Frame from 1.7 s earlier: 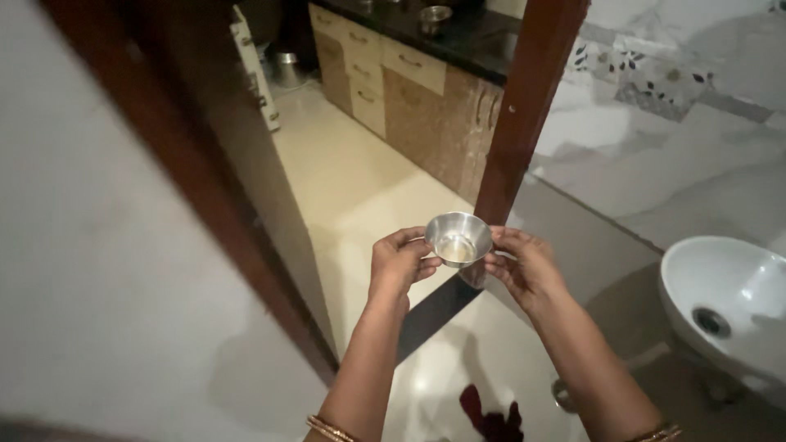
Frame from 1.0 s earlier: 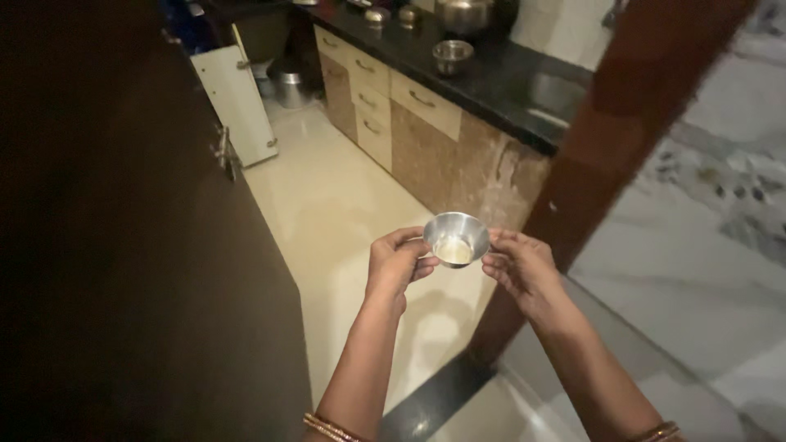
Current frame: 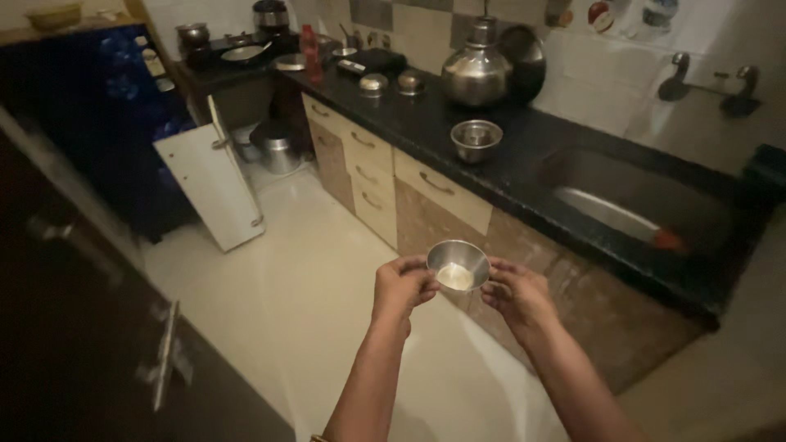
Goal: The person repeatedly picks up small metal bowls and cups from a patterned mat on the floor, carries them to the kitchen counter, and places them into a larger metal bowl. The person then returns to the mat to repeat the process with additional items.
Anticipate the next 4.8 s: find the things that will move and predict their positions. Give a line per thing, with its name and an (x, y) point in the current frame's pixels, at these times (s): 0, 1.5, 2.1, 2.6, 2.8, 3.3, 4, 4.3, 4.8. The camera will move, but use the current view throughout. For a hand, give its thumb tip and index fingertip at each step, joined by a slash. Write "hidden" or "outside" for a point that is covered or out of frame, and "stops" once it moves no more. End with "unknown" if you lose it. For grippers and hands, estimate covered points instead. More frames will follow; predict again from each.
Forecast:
small steel bowl: (457, 266) (466, 123) (478, 135) (476, 135) (475, 128) (475, 128) hidden hidden hidden
left hand: (428, 273)/(430, 263) (453, 134)/(454, 129) (462, 141)/(462, 141) (460, 144)/(461, 143) (453, 141)/(452, 141) (409, 160)/(410, 161) (331, 244)/(331, 245) (312, 293)/(310, 294) (328, 432)/(324, 431)
right hand: (494, 270)/(488, 262) (489, 137)/(490, 135) (499, 146)/(498, 143) (496, 142)/(494, 140) (485, 131)/(484, 130) (425, 149)/(423, 150) (346, 220)/(345, 224) (320, 260)/(317, 266) (309, 383)/(309, 391)

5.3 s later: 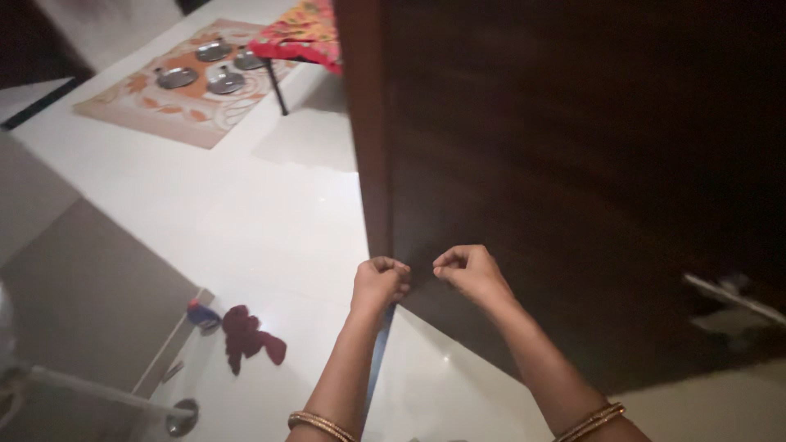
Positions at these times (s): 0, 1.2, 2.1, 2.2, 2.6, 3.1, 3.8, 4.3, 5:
left hand: (402, 270)/(408, 269) (224, 141)/(228, 142) (180, 50)/(184, 53) (177, 45)/(180, 48) (155, 23)/(157, 25) (150, 1)/(152, 2) outside outside outside
right hand: (437, 270)/(438, 268) (241, 134)/(243, 137) (199, 48)/(201, 52) (195, 44)/(197, 47) (176, 24)/(176, 27) (168, 4)/(167, 7) outside outside outside

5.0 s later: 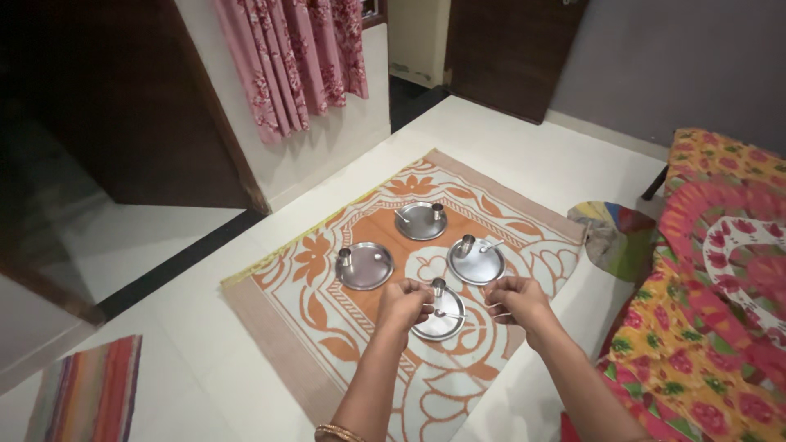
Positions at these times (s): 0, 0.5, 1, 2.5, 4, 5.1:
steel tumbler: (438, 292) (438, 292) (438, 292) (441, 289) (431, 275) (443, 278)
left hand: (430, 294)/(429, 294) (422, 238)/(425, 238) (435, 244)/(436, 248) (436, 288)/(436, 285) (423, 273)/(422, 269) (428, 270)/(434, 267)
right hand: (491, 298)/(489, 296) (472, 250)/(471, 248) (478, 247)/(475, 247) (449, 292)/(454, 288) (440, 274)/(441, 272) (458, 279)/(457, 279)

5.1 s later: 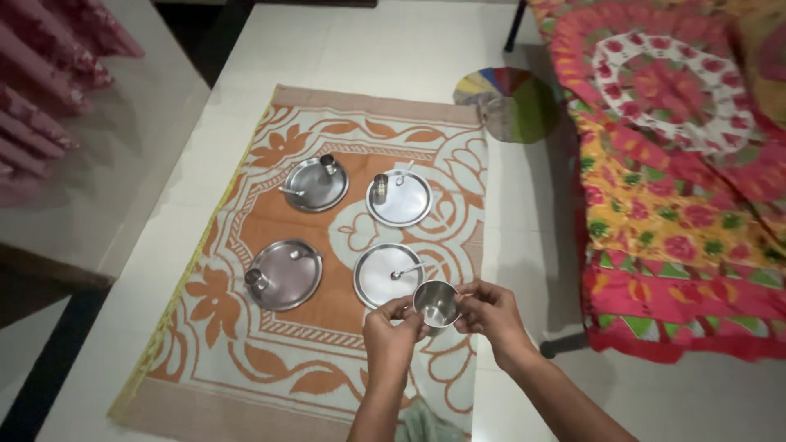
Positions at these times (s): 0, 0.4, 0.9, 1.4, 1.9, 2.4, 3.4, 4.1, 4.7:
steel tumbler: (436, 304) (505, 358) outside outside hidden hidden hidden hidden hidden
left hand: (418, 314)/(417, 299) (482, 365)/(483, 341) outside outside unknown
right hand: (460, 298)/(455, 296) (540, 360)/(534, 355) outside outside unknown

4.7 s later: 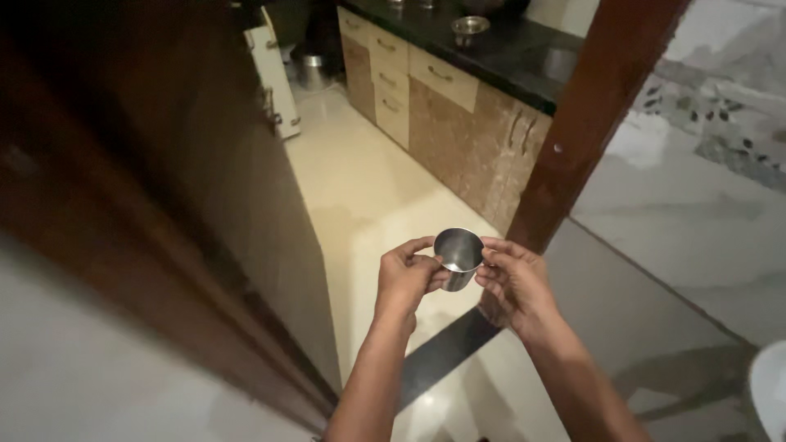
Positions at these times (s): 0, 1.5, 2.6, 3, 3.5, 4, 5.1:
steel tumbler: (457, 259) (409, 50) (423, 7) (432, 7) (453, 17) (459, 27) (452, 14)
left hand: (438, 258)/(436, 242) (399, 47)/(398, 46) (415, 11)/(419, 9) (425, 9)/(431, 9) (445, 19)/(452, 21) (452, 28)/(459, 31) (464, 18)/(465, 19)
right hand: (489, 253)/(485, 245) (424, 50)/(423, 48) (433, 9)/(432, 10) (442, 9)/(444, 10) (463, 20)/(463, 24) (470, 28)/(469, 34) (464, 15)/(465, 14)

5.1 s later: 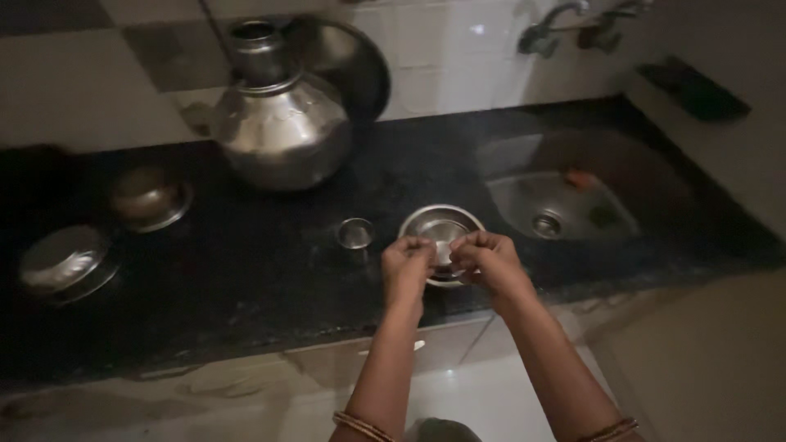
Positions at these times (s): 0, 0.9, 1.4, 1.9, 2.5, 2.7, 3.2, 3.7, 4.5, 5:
left hand: (434, 246)/(431, 242) (732, 386)/(729, 386) outside outside outside outside unknown
right hand: (456, 250)/(455, 247) (767, 398)/(765, 405) outside outside outside outside unknown

